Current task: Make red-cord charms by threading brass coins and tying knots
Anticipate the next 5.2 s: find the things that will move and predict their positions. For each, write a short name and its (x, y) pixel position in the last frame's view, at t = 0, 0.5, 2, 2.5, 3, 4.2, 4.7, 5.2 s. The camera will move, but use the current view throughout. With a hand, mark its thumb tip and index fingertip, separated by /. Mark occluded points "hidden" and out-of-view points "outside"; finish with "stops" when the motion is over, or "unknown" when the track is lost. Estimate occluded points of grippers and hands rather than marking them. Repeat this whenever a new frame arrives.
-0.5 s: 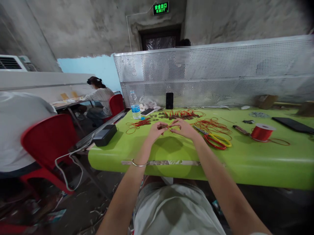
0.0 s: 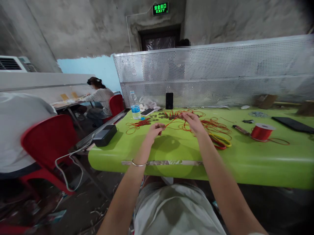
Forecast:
red cord strung with brass coins: (168, 124) (171, 124) (166, 137) (169, 137) (169, 138) (153, 141) (157, 140) (158, 140)
left hand: (165, 129)/(164, 126) (164, 130)/(165, 126) (158, 139)/(158, 138) (170, 126)/(171, 126) (162, 126)/(166, 127) (166, 125)/(170, 127) (181, 133)/(182, 136) (179, 133)/(179, 135)
right hand: (182, 114)/(180, 116) (213, 109)/(210, 111) (184, 114)/(182, 117) (169, 125)/(169, 128) (192, 119)/(193, 124) (163, 132)/(162, 132) (188, 137)/(185, 136) (190, 136)/(185, 135)

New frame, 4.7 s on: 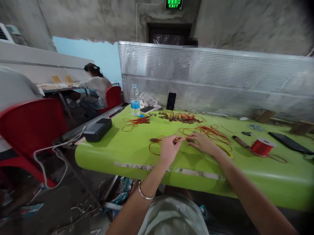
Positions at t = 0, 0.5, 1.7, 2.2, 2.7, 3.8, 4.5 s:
brass coin: hidden (190, 141) (193, 159) (189, 156) (193, 141) stops
left hand: (184, 139)/(184, 141) (182, 138)/(181, 140) (182, 138)/(180, 140) (181, 138)/(180, 140) (182, 138)/(181, 140) (186, 148)/(185, 149) (185, 149)/(184, 150)
right hand: (188, 142)/(185, 140) (191, 141)/(186, 140) (198, 166)/(191, 162) (194, 162)/(187, 158) (194, 147)/(194, 142) (196, 145)/(198, 141) (196, 145)/(197, 143)

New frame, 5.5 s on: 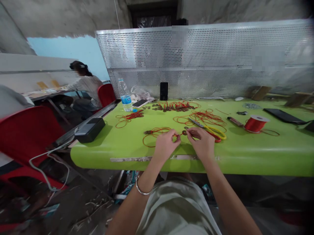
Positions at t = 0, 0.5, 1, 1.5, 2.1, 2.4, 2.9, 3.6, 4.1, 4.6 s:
red cord strung with brass coins: (154, 133) (154, 132) (154, 133) (153, 132) (183, 132) (174, 131) (166, 130) (165, 129) (159, 127) (159, 127)
left hand: (178, 138)/(178, 139) (180, 136)/(179, 137) (181, 134)/(180, 134) (180, 134)/(180, 133) (180, 133)/(181, 133) (170, 131)/(171, 132) (159, 130)/(160, 130) (158, 127)/(158, 128) (156, 126)/(156, 126) (153, 128)/(154, 128)
right hand: (189, 133)/(187, 131) (189, 133)/(189, 131) (187, 135)/(187, 133) (184, 133)/(182, 138) (227, 124)/(223, 129) (247, 121)/(247, 126) (276, 123)/(282, 125) (211, 114)/(209, 109) (161, 125)/(163, 129) (164, 125)/(165, 126)

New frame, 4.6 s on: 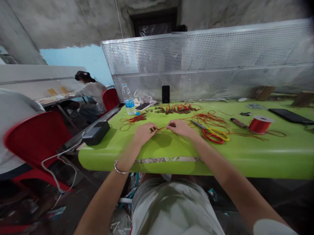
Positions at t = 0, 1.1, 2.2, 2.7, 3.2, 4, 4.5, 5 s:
red cord strung with brass coins: (162, 129) (165, 132) (165, 131) (167, 130) (164, 130) (163, 130) (158, 133) (157, 134)
left hand: (156, 130)/(157, 130) (153, 136)/(159, 136) (159, 133)/(157, 131) (165, 126)/(165, 127) (158, 124)/(158, 125) (161, 112)/(163, 114) (140, 91)/(142, 94) (157, 102)/(159, 103)
right hand: (166, 127)/(167, 128) (172, 130)/(172, 130) (174, 130)/(173, 131) (174, 129)/(173, 129) unknown

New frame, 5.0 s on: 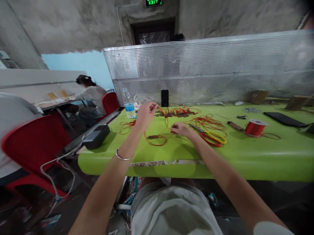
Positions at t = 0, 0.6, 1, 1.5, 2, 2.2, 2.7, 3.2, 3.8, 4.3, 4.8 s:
red cord strung with brass coins: (157, 137) (160, 137) (160, 137) (160, 136) (161, 136) (161, 136) (162, 136) (166, 136) (165, 136) (164, 135) (170, 135)
left hand: (157, 106)/(158, 108) (160, 120)/(161, 121) (161, 123)/(161, 124) (156, 125)/(157, 126) (161, 127)/(162, 129) (163, 127)/(163, 128) (154, 133)/(158, 132) (160, 135)/(161, 134) (158, 133)/(159, 134) (156, 129)/(157, 130) (164, 131)/(167, 131)
right hand: (170, 130)/(171, 132) (169, 127)/(170, 125) (168, 130)/(167, 126) (168, 130)/(167, 126) (168, 132)/(165, 128) (170, 129)/(167, 128) (195, 123)/(191, 123) (202, 125)/(200, 126) (192, 129)/(190, 130) (192, 130)/(191, 131) (241, 121)/(242, 119)

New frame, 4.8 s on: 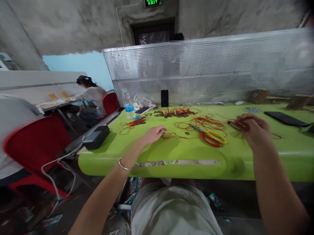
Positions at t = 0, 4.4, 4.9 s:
red cord strung with brass coins: (169, 135) (163, 136) (161, 137)
left hand: (163, 131)/(167, 131) (156, 151)/(159, 132) (153, 147)/(153, 131)

